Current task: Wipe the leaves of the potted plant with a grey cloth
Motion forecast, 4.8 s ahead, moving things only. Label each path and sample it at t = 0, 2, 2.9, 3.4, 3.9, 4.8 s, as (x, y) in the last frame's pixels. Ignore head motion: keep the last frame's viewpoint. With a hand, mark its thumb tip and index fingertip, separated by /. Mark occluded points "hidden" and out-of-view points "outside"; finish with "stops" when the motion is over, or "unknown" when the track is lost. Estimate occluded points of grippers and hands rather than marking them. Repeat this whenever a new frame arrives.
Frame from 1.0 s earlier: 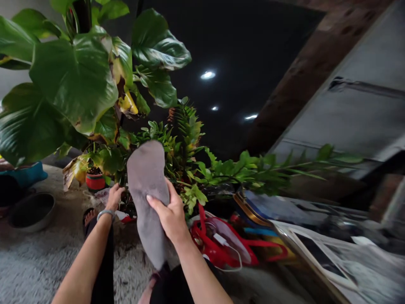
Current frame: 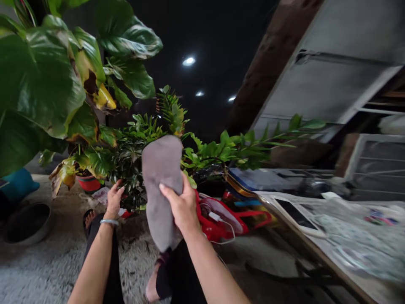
grey cloth: (161, 187) (142, 245) (121, 243) (133, 233) (145, 208) (145, 258)
right hand: (158, 186)/(166, 171) (141, 218)/(140, 207) (119, 218)/(119, 216) (130, 212)/(131, 207) (147, 193)/(149, 193) (149, 253)/(149, 242)

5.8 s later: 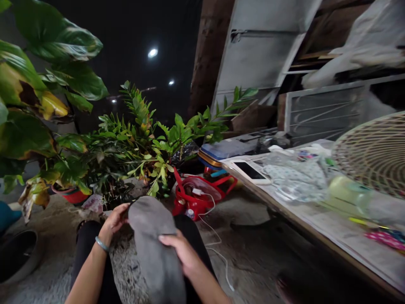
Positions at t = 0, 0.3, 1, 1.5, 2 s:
grey cloth: (157, 248) (167, 204) (146, 246) (149, 227) (158, 199)
left hand: (129, 206)/(129, 205) (127, 204)/(125, 200) (124, 204)/(123, 198) (125, 204)/(124, 198) (123, 202)/(122, 194)
right hand: (163, 236)/(162, 229) (168, 194)/(169, 193) (146, 225)/(146, 221) (147, 206)/(144, 208) (156, 193)/(157, 189)

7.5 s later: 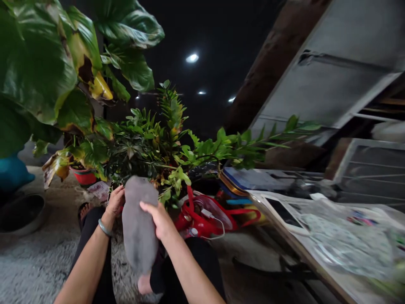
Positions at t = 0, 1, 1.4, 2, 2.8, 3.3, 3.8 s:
grey cloth: (140, 223) (123, 200) (135, 166) (181, 269) (217, 275) (203, 274) (184, 261)
left hand: (129, 190)/(127, 187) (107, 182)/(117, 180) unknown
right hand: (140, 202)/(141, 199) (125, 188)/(125, 186) (135, 169)/(138, 165) (198, 260)/(194, 256) (224, 237)/(214, 232) (210, 234)/(202, 228) (191, 224)/(186, 221)

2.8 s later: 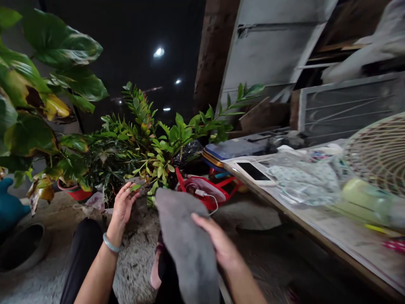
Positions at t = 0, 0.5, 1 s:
grey cloth: (188, 245) (171, 247) (158, 241)
right hand: (188, 210)/(184, 209) (172, 211)/(170, 208) (160, 208)/(158, 207)

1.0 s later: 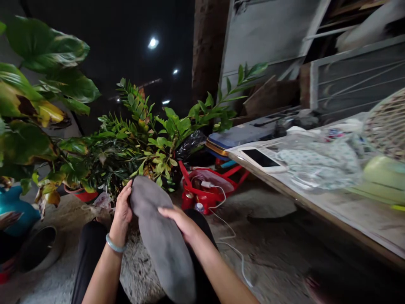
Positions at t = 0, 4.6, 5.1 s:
grey cloth: (162, 239) (65, 188) (73, 206)
right hand: (162, 205)/(160, 204) (66, 186)/(71, 178) (71, 200)/(73, 194)

